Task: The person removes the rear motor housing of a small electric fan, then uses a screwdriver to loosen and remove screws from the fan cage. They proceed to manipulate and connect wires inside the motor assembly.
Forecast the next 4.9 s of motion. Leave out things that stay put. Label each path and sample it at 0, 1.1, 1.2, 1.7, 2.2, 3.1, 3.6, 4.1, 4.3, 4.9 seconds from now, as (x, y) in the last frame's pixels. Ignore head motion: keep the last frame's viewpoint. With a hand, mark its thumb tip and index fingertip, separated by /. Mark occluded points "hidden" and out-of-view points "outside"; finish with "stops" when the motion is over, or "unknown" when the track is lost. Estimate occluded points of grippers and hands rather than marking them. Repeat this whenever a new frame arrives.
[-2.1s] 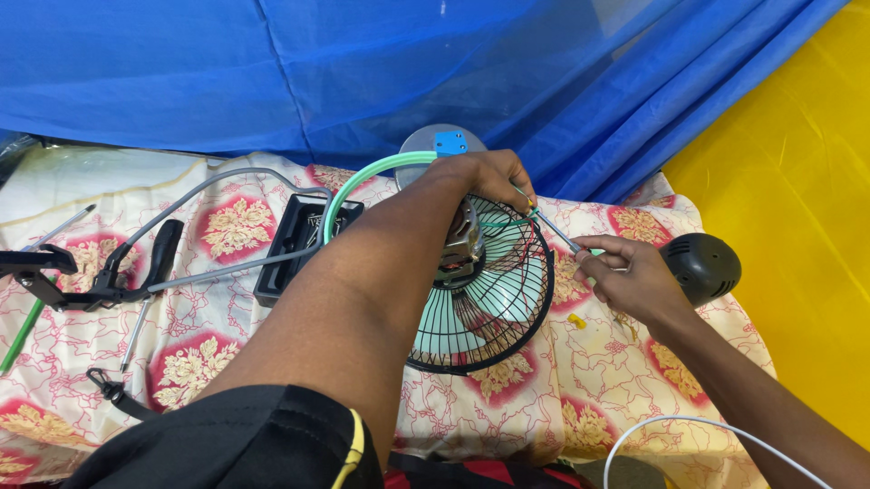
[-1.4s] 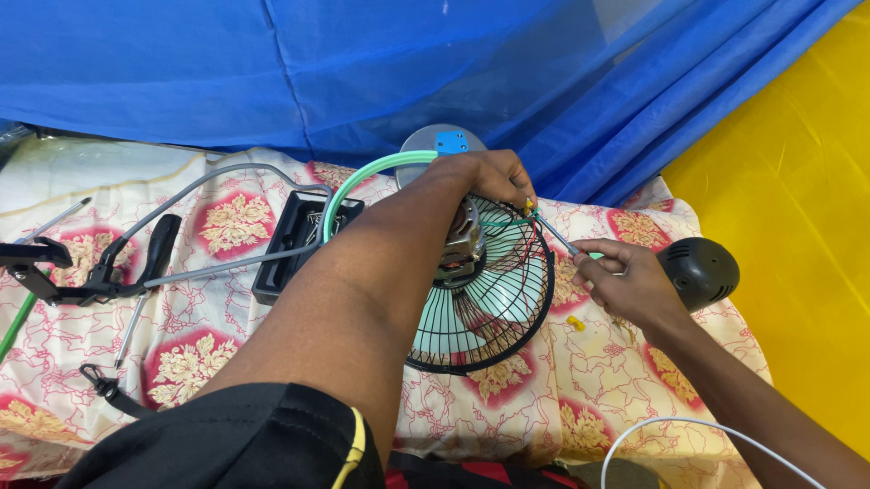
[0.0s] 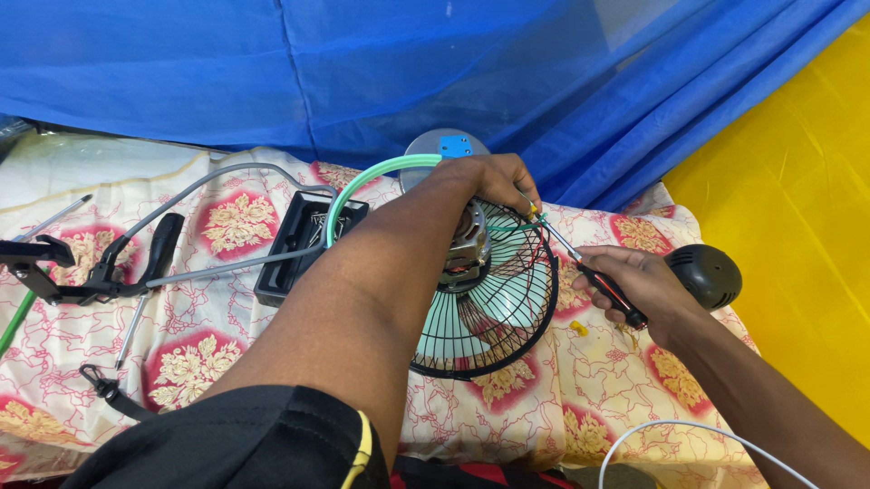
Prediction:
black and red handled screwdriver: (589, 270) (578, 268) (581, 272) (581, 271) (582, 274) (573, 265) (577, 266) (582, 269) (578, 264) (581, 228)
right hand: (592, 261)/(576, 256) (575, 274)/(593, 297) (576, 276)/(584, 296) (580, 271)/(592, 291) (566, 281)/(596, 285) (562, 269)/(585, 290) (569, 270)/(586, 288) (574, 272)/(583, 285) (571, 275)/(592, 272) (552, 235)/(555, 239)

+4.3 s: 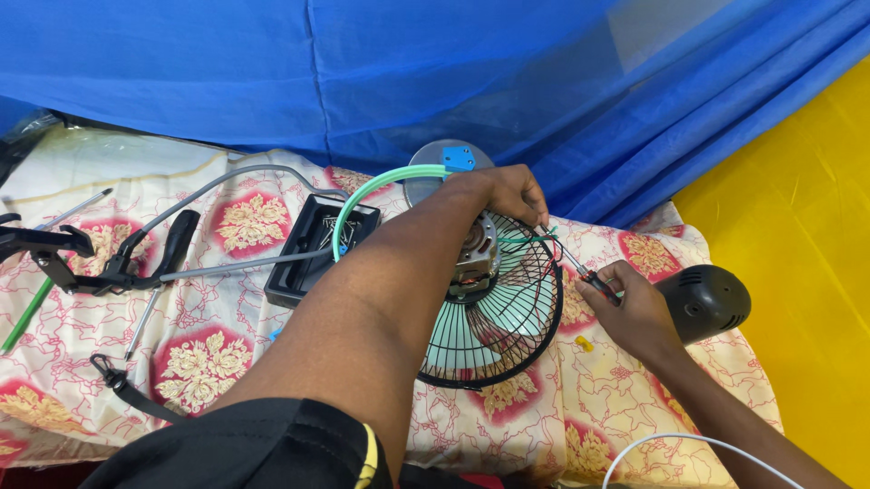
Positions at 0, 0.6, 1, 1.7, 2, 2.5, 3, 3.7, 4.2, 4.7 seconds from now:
black and red handled screwdriver: (589, 277) (593, 241) (572, 217) (590, 225) (595, 223) (593, 214) (579, 206) (518, 184) (519, 202) (582, 205)
small yellow wing nut: (536, 217) (535, 213) (534, 213) hidden hidden hidden hidden hidden hidden (524, 234)
left hand: (537, 225)/(543, 224) (536, 212)/(543, 217) (533, 213)/(544, 216) (534, 222)/(545, 220) (547, 221)/(553, 216) (557, 212)/(562, 201) (539, 209)/(533, 208) (333, 189)/(317, 192) (332, 194)/(322, 189) (472, 144)/(471, 143)
right hand: (581, 288)/(602, 286) (563, 247)/(566, 251) (539, 213)/(545, 224) (566, 233)/(565, 236) (566, 227)/(569, 233) (561, 220)/(561, 223) (553, 215)/(549, 218) (505, 190)/(516, 185) (502, 207)/(518, 206) (561, 207)/(581, 220)

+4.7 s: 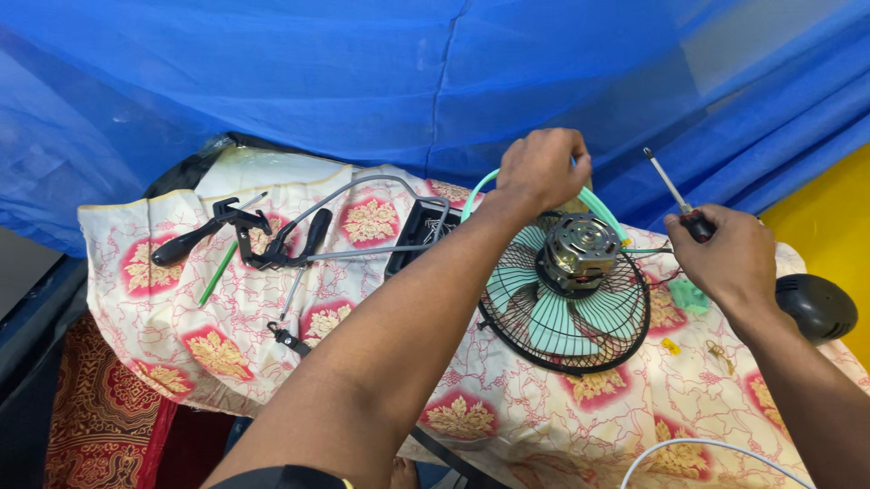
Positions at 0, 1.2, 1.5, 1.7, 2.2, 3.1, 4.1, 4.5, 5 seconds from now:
black and red handled screwdriver: (691, 217) (723, 268) (711, 283) (702, 294) (682, 305) (672, 294) stops
green arched fan stand with grey base: (587, 198) (550, 178) (552, 176) (559, 175) (561, 177) (550, 177) stops
left hand: (582, 161)/(579, 160) (630, 227)/(628, 212) (603, 201)/(599, 187) (599, 217)/(600, 201) (610, 252)/(614, 246) (619, 246)/(629, 235) (616, 250)/(628, 238) (613, 247)/(624, 238) (622, 243)/(627, 235)
right hand: (668, 219)/(687, 232) (696, 271)/(703, 289) (687, 289)/(692, 307) (675, 294)/(682, 312) (668, 306)/(667, 317) (669, 302)/(657, 301) (675, 299)/(675, 292) (673, 292)/(666, 311) (679, 292)/(683, 306)

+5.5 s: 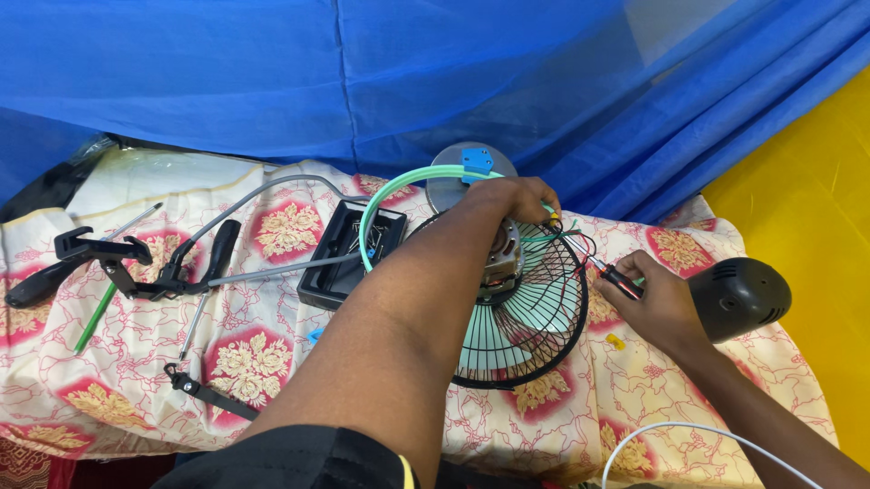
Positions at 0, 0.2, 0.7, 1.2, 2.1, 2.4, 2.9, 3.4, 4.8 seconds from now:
left hand: (548, 225)/(558, 216) (547, 223)/(559, 218) (545, 223)/(554, 217) (546, 224)/(555, 216) (542, 221)/(555, 214) (542, 221)/(555, 215) (556, 220)/(552, 214) (563, 239)/(552, 219) (540, 222)/(554, 217)
right hand: (597, 282)/(619, 269) (608, 272)/(608, 285) (596, 280)/(617, 275) (597, 282)/(621, 278) (606, 273)/(618, 285) (603, 282)/(628, 277) (604, 275)/(611, 284) (598, 284)/(623, 278) (601, 274)/(613, 277)

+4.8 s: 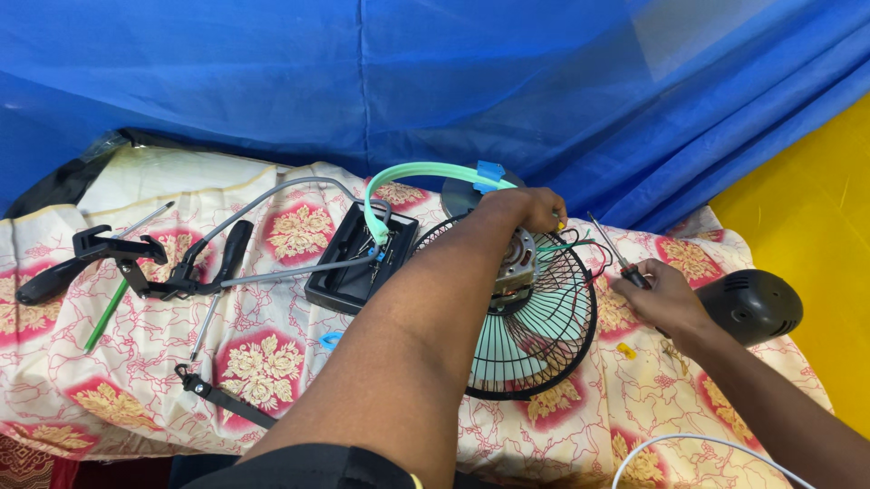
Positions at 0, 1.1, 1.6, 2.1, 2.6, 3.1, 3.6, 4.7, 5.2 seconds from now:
black and red handled screwdriver: (631, 273) (594, 234) (592, 250) (594, 245) (596, 239) (595, 234) (600, 239) (619, 194) (617, 193)
green arched fan stand with grey base: (487, 179) (493, 169) (500, 167) (501, 167) (499, 165) (483, 171) (473, 173) (441, 181) (451, 186)
small yellow wing nut: (560, 225) (560, 229) (562, 243) (565, 245) (561, 241) (562, 245) (574, 256) (580, 203) (575, 196)
left hand: (550, 227)/(564, 223) (555, 235)/(562, 228) (556, 234)/(567, 237) (559, 232)/(570, 234) (558, 228)/(567, 226) (558, 200)/(559, 204) (536, 190)/(529, 172) (537, 157)/(508, 166) (566, 198)/(565, 195)
right hand: (611, 281)/(623, 285) (565, 241)/(572, 245) (568, 251)/(577, 257) (577, 252)/(577, 256) (575, 245)/(571, 251) (580, 240)/(574, 240) (583, 245)/(582, 256) (590, 203)/(580, 199) (587, 195)/(580, 197)

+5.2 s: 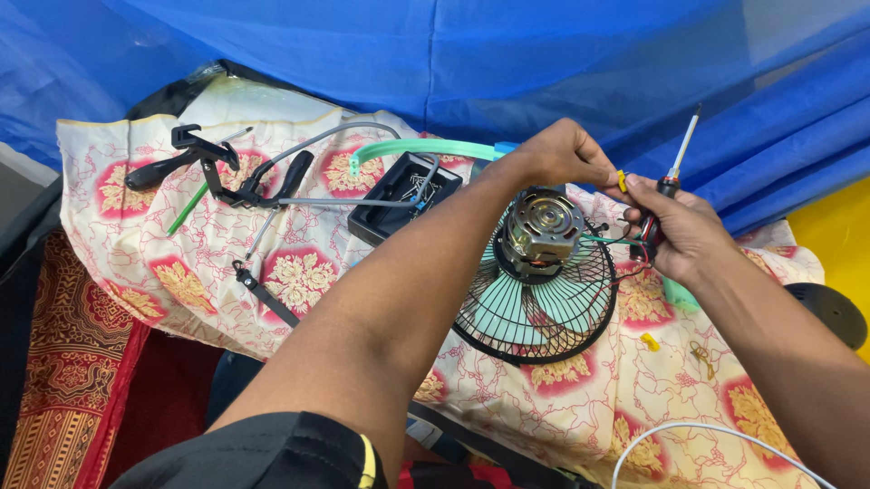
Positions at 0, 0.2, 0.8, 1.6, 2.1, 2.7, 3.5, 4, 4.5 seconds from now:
black and red handled screwdriver: (669, 183) (666, 188) (636, 170) (622, 179) (650, 199) (667, 269) (635, 286) (650, 283) (650, 287)
small yellow wing nut: (621, 181) (618, 181) (593, 173) (593, 172) (619, 188) hidden hidden hidden hidden
left hand: (610, 181)/(611, 179) (603, 181)/(604, 178) (579, 177)/(579, 172) (569, 173)/(564, 167) (436, 162)/(432, 152) (628, 159)/(601, 168) (607, 198)/(595, 179) (618, 220)/(595, 216) (619, 221)/(605, 207)
right hand: (634, 181)/(628, 183) (631, 181)/(625, 183) (598, 180)/(595, 182) (593, 169)/(593, 184) (618, 190)/(622, 200) (645, 276)/(644, 279) (612, 289)/(617, 308) (626, 288)/(634, 302) (629, 294)/(635, 303)

